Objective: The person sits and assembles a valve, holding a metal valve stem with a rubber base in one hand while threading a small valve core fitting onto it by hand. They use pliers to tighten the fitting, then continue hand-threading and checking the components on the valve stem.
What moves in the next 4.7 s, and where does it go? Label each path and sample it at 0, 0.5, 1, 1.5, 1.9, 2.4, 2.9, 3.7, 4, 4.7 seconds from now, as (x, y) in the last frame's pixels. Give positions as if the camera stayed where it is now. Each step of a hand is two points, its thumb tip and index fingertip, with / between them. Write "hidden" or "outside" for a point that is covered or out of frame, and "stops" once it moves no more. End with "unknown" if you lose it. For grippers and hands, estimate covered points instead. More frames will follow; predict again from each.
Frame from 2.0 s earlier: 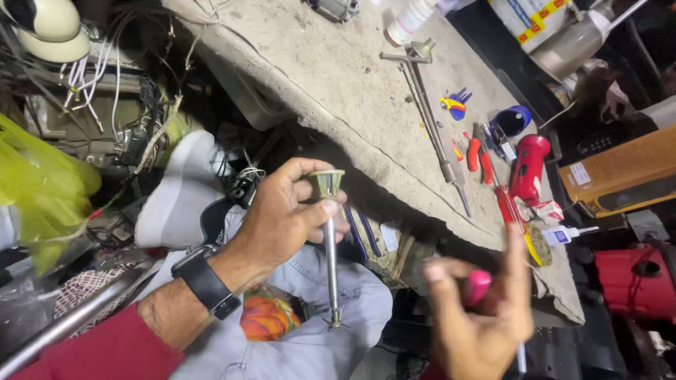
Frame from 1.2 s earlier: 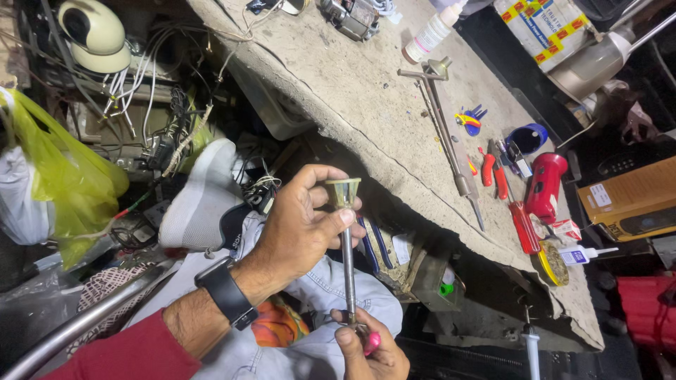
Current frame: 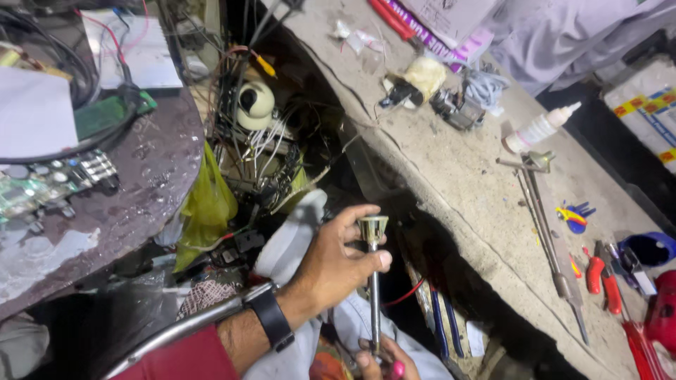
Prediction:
metal valve stem with conical base: (375, 287) (380, 295) (382, 300) (377, 294) (385, 291) (392, 274) (389, 272) (392, 276) (388, 286) (375, 298)
pink-handled screwdriver: (396, 370) outside outside (420, 379) outside (429, 374) (429, 376) (418, 366) (413, 365) outside
small metal valve core fitting: hidden (384, 370) hidden hidden hidden (401, 352) (403, 348) (392, 353) (390, 358) (373, 370)
left hand: (383, 260)/(375, 211) (390, 268)/(384, 224) (390, 272)/(382, 225) (386, 268)/(374, 221) (390, 269)/(390, 260) (402, 282)/(401, 275) (400, 278)/(400, 271) (399, 280)/(410, 270) (390, 266)/(397, 252) (384, 274)/(381, 230)
right hand: (358, 348)/(374, 328) (379, 374)/(396, 361) (380, 376)/(398, 372) (374, 352)/(390, 348) (380, 366)/(400, 363) (391, 353)/(417, 347) (391, 350)/(410, 350) (391, 358)/(406, 348) (395, 368)/(402, 352) (365, 372)/(390, 361)

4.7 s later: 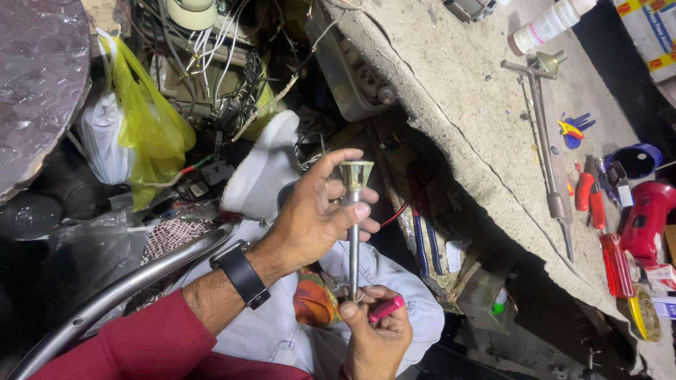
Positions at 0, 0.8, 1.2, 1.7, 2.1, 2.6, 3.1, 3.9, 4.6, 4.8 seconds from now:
metal valve stem with conical base: (354, 232) (351, 238) (349, 234) (365, 243) (377, 259) (369, 259) (359, 260) (360, 252) stops
pink-handled screwdriver: (382, 310) (375, 318) (371, 315) (414, 309) (388, 337) (380, 346) (370, 345) (378, 337) (374, 348) (380, 339)
small metal valve core fitting: (353, 300) (344, 307) (342, 302) (355, 315) (365, 325) (361, 328) (348, 328) (370, 318) (364, 320) (364, 318)
left hand: (364, 208)/(358, 155) (363, 211)/(362, 160) (361, 206)/(361, 145) (387, 221)/(391, 163) (402, 232)/(402, 178) (386, 235)/(384, 182) (374, 234)/(374, 182) (365, 228)/(345, 173) stops
right hand: (345, 303)/(370, 289) (334, 311)/(357, 296) (331, 303)/(364, 281) (380, 294)/(403, 264) (353, 338)/(385, 299) (352, 329)/(363, 319) (341, 332)/(350, 325) (358, 313)/(378, 309) (348, 322)/(374, 315) (353, 320)/(373, 313)

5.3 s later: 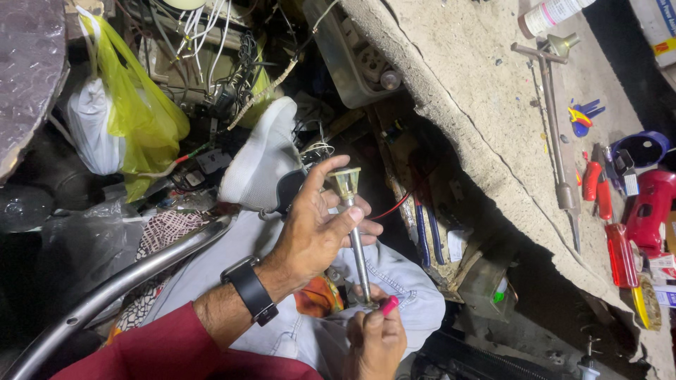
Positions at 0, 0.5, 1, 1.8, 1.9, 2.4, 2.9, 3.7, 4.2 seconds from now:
pink-handled screwdriver: (388, 307) (390, 314) (387, 313) (380, 310) (373, 336) (377, 306) (375, 327) (368, 332) (377, 310)
small metal valve core fitting: (369, 304) (367, 301) (367, 297) (353, 307) (355, 304) (357, 310) (358, 313) (353, 310) (362, 299)
left hand: (361, 213)/(346, 161) (357, 208)/(344, 171) (360, 199)/(372, 197) (347, 193)/(369, 201) (344, 191)/(367, 202) (347, 195)/(366, 210) (352, 200)/(368, 211) (351, 200)/(364, 208) (346, 190)/(358, 200)
right hand: (380, 308)/(365, 286) (364, 302)/(373, 290) (368, 300)/(372, 287) (379, 308)/(352, 294) (343, 315)/(371, 296) (373, 307)/(348, 305) (346, 313)/(360, 304) (340, 310)/(388, 298) (359, 300)/(357, 294)

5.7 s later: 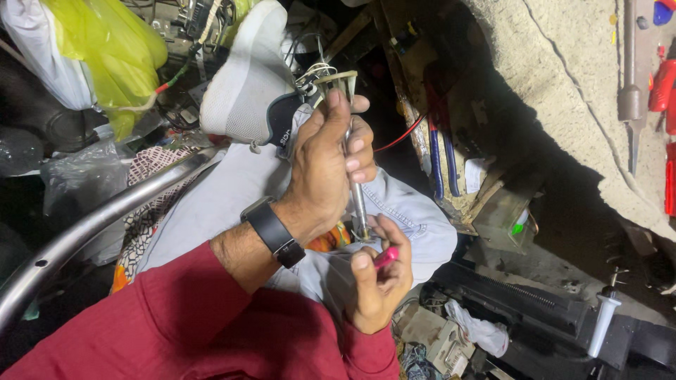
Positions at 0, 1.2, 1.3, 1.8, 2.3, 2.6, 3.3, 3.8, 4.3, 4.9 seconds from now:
metal valve stem with conical base: (349, 156) (348, 167) (343, 165) (343, 153) (351, 156) (352, 154) (363, 152) (343, 172) (306, 195) (310, 200)
pink-handled screwdriver: (383, 260) (387, 251) (380, 252) (377, 260) (390, 260) (391, 261) (400, 259) (424, 259) (413, 267) (415, 261)
small metal valve core fitting: (365, 239) (367, 242) (360, 241) (357, 235) (364, 241) (364, 241) (370, 243) (392, 235) (384, 241) (386, 234)
left hand: (332, 91)/(363, 105) (369, 110)/(325, 82) (356, 100)/(324, 81) (360, 62)/(330, 67) (381, 60)/(344, 68) (379, 54)/(341, 63) (393, 57)/(359, 56) (350, 130)/(320, 63) (354, 232)/(353, 226) (368, 232)/(366, 225)
right hand: (358, 257)/(384, 222) (359, 243)/(368, 232) (352, 242)/(361, 229) (352, 240)/(368, 228) (365, 241)/(375, 231) (364, 243)/(376, 233) (385, 246)/(379, 234) (395, 243)/(403, 234) (377, 251)/(389, 240) (381, 244)/(392, 234)

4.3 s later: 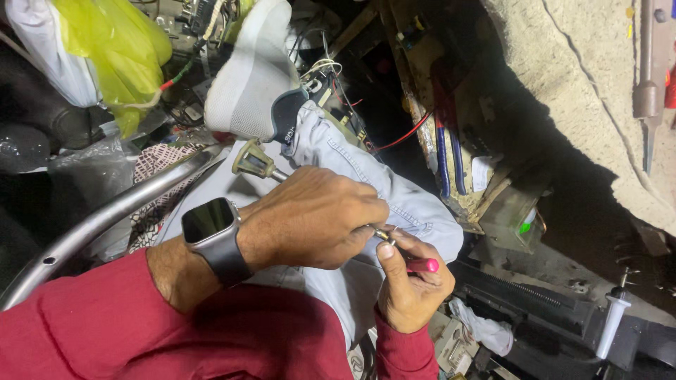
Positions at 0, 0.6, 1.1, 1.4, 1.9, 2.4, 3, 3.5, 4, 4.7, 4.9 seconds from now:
metal valve stem with conical base: (312, 193) (316, 197) (315, 194) (317, 197) (321, 206) (322, 200) (326, 210) (330, 196) (327, 178) (343, 186) (335, 178)
pink-handled screwdriver: (419, 266) (421, 259) (419, 254) (412, 260) (432, 255) (431, 256) (432, 251) (435, 245) (589, 186) (640, 59) (640, 59)
red-handled pliers: (671, 89) (671, 89) (671, 89) (671, 89) (671, 89) (671, 89) (671, 89) (671, 89) (671, 89) outside outside
small metal valve core fitting: (390, 240) (392, 232) (390, 228) (385, 230) (402, 227) (400, 229) (403, 225) (407, 220) (416, 184) (438, 176) (431, 164)
left hand: (361, 230)/(359, 224) (374, 230)/(373, 223) (374, 229)/(375, 213) (373, 232)/(371, 221) (383, 233)/(379, 225) (383, 234)/(380, 222) (384, 229)/(387, 203) (384, 221)/(367, 214) (393, 192)/(376, 189) (402, 186)/(401, 185) (398, 176)/(401, 165)
right hand: (383, 249)/(395, 238) (387, 242)/(398, 233) (386, 237)/(399, 225) (384, 239)/(392, 228) (403, 234)/(408, 223) (402, 236)/(409, 224) (406, 233)/(408, 223) (413, 229)/(411, 219) (586, 194)/(604, 185) outside outside

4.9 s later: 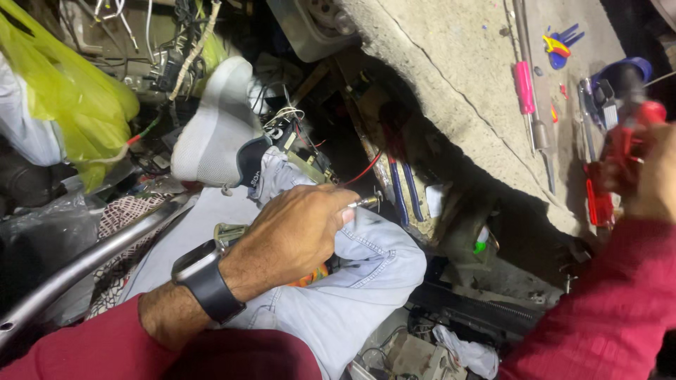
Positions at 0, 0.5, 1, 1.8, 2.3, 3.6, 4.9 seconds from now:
metal valve stem with conical base: (296, 218) (287, 218) (289, 224) (291, 229) (291, 224) (296, 204) (321, 186)
red-handled pliers: (627, 127) (389, 294) (362, 266) (362, 269) (352, 262) (323, 251) (313, 262)
small metal valve core fitting: (378, 199) (366, 201) (370, 212) (373, 220) (369, 222) (364, 227) (352, 230)
left hand: (350, 212)/(354, 202) (338, 212)/(343, 202) (340, 225)/(345, 213) (343, 231)/(345, 218) (333, 235)/(338, 229) (302, 280)/(305, 215) (318, 276)/(315, 256)
right hand: (633, 129)/(619, 141) (363, 310)/(357, 290) (352, 281)/(359, 256) (350, 286)/(354, 250) (325, 270)/(338, 267) (318, 246)/(301, 248) (356, 235)/(350, 227)

